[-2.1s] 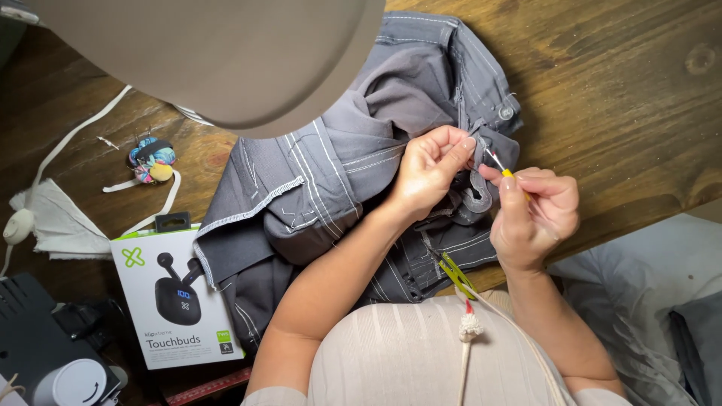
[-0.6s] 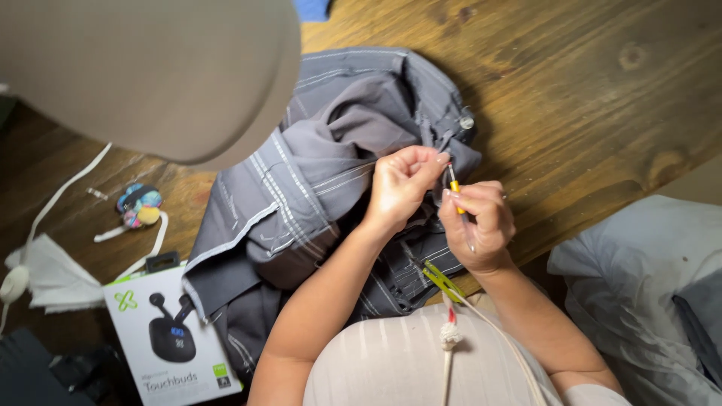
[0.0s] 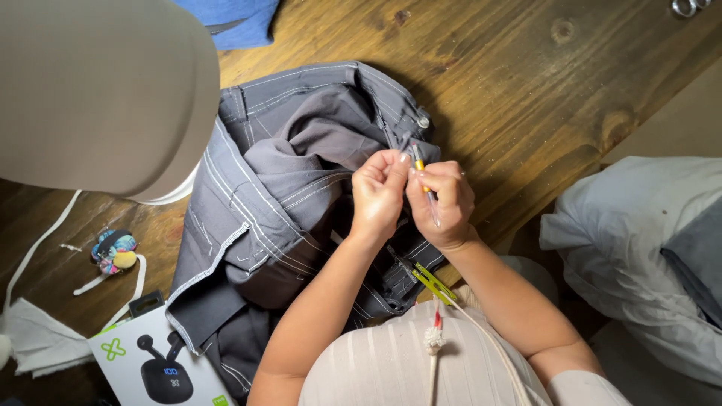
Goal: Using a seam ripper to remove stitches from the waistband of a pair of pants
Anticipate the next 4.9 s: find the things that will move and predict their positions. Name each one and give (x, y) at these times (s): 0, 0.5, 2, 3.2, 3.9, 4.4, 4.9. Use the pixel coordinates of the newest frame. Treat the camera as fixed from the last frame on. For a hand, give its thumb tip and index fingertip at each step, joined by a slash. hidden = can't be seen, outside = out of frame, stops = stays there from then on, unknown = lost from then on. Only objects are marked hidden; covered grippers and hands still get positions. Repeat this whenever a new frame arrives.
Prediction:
yellow seam ripper with clear cap: (425, 183) (448, 170) (461, 185) hidden (470, 141) (452, 121) (433, 116)
left hand: (408, 155)/(413, 159) (409, 163)/(408, 171) (409, 170)/(406, 171) (410, 167)/(418, 173) (411, 166)/(419, 169) (394, 148)/(404, 149) (394, 146)/(403, 151)
right hand: (415, 168)/(419, 176) (418, 150)/(415, 170) (417, 168)/(423, 157) (428, 158)/(432, 169) (449, 145)/(460, 134) (434, 119)/(444, 115) (417, 118)/(418, 110)

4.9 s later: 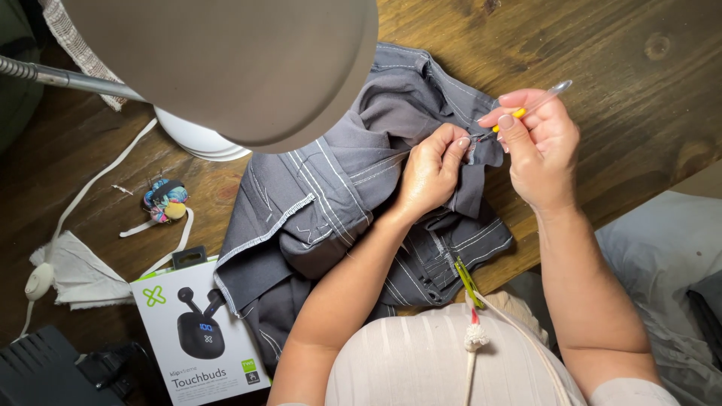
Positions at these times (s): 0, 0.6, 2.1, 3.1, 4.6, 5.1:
yellow seam ripper with clear cap: (520, 113) (516, 110) (515, 144) (532, 139) (540, 139) (537, 129)
left hand: (463, 138)/(471, 145) (462, 136)/(471, 142) (463, 134)/(471, 136) (468, 136)/(470, 131) (470, 150)/(467, 163) (468, 149)/(469, 164)
right hand: (501, 113)/(504, 104) (499, 111)/(498, 100) (481, 139)/(493, 139) (494, 134)/(509, 123) (551, 121)/(511, 143) (526, 117)/(522, 126)

